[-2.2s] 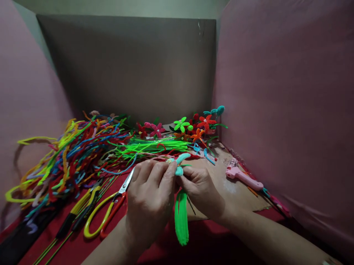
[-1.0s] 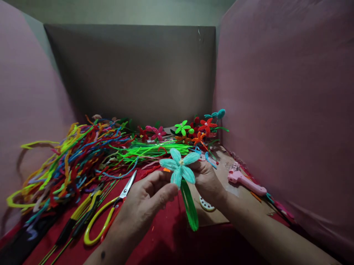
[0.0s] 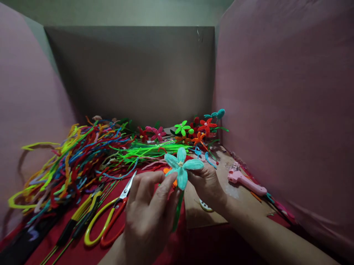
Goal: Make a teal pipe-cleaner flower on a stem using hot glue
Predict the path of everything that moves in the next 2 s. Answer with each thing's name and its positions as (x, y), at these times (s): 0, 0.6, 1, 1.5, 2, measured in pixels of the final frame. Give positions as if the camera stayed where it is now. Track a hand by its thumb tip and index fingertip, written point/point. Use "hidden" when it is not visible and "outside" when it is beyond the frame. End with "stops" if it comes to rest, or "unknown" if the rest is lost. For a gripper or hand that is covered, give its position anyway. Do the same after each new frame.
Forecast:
teal pipe-cleaner flower with stem and leaf: (181, 166) (181, 169) (179, 173) (177, 177) (178, 178)
left hand: (171, 189)/(177, 175) (166, 173)/(170, 176) (172, 179)/(171, 185) (169, 182)/(169, 188) (169, 187)/(171, 194)
right hand: (182, 171)/(182, 179) (183, 172)/(186, 182) (183, 176)/(181, 185) (183, 179)/(189, 193) (186, 181)/(190, 195)

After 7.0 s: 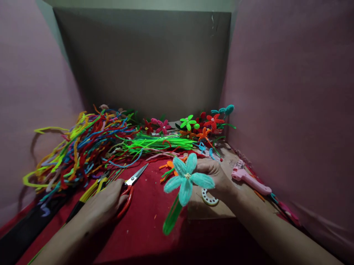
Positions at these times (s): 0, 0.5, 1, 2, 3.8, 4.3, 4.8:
teal pipe-cleaner flower with stem and leaf: (187, 177) (180, 177) (181, 162) (188, 159) (196, 146) (196, 143) (198, 139)
right hand: (188, 180)/(183, 178) (181, 179)/(181, 180) (183, 176)/(183, 186) (190, 164)/(186, 164) (193, 153)/(192, 153) (193, 147)/(193, 147) (198, 144)/(198, 144)

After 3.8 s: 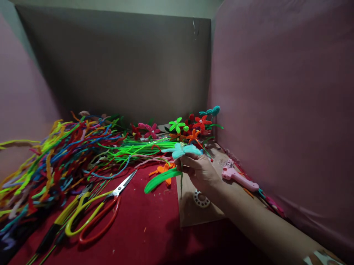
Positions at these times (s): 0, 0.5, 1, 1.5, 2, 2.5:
teal pipe-cleaner flower with stem and leaf: (183, 151) (183, 147) (186, 143) (183, 136) (171, 156) (170, 157)
right hand: (180, 158)/(180, 158) (181, 152)/(181, 152) (185, 148)/(186, 148) (175, 162)/(177, 166) (172, 172)/(170, 177) (176, 168)/(171, 172)

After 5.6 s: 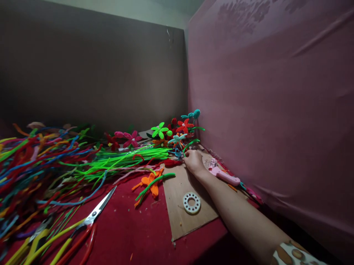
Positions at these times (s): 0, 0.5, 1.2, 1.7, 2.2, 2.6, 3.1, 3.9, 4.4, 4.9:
green pipe-cleaner leaf: (154, 183) (154, 183) (154, 183) (158, 169) (162, 179) (167, 182) (180, 169) stops
right hand: (185, 159)/(182, 158) (188, 156)/(185, 153) (169, 158)/(165, 160) (172, 159)/(168, 160) (175, 167)/(168, 167) (178, 168)/(170, 169) (170, 176)/(162, 180) (171, 178)/(165, 183) (166, 190)/(156, 193) (166, 188)/(162, 189)

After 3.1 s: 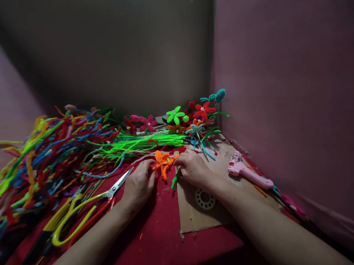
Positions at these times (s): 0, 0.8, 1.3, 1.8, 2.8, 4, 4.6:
orange pipe-cleaner petals: (164, 161) (163, 162) (163, 162) (163, 162) (171, 156) (171, 163) (173, 174)
left hand: (155, 170)/(156, 163) (153, 175)/(154, 175) (154, 174)/(160, 170) (154, 172)/(159, 171) (162, 177)/(169, 172) (166, 176)/(171, 180) (162, 179)/(170, 177)
right hand: (183, 164)/(174, 167) (184, 166)/(177, 170) (177, 178)/(167, 180) (177, 176)/(173, 176) (168, 165)/(168, 167) (164, 172)/(163, 171) (164, 177)/(164, 178)

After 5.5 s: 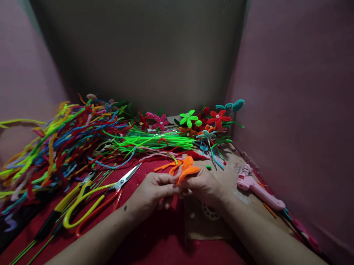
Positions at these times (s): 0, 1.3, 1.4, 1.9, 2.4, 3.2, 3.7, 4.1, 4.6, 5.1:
orange pipe-cleaner petals: (187, 169) (181, 165) (182, 165) (180, 161) (182, 160) (176, 168) (174, 170) (195, 152) stops
left hand: (182, 188)/(182, 194) (178, 179)/(177, 188) (177, 179)/(176, 188) (176, 176)/(175, 185) (177, 175)/(176, 186) (171, 171)/(172, 169) (165, 165)/(166, 174) (162, 167)/(164, 166) (163, 170)/(162, 172) (164, 170)/(163, 171)
right hand: (179, 184)/(178, 183) (191, 156)/(191, 163) (191, 158)/(192, 162) (191, 158)/(189, 162) (180, 172)/(177, 176) (175, 179)/(167, 179) (174, 182)/(172, 190) (192, 159)/(190, 164) (192, 158)/(192, 165) (191, 159)/(192, 167)

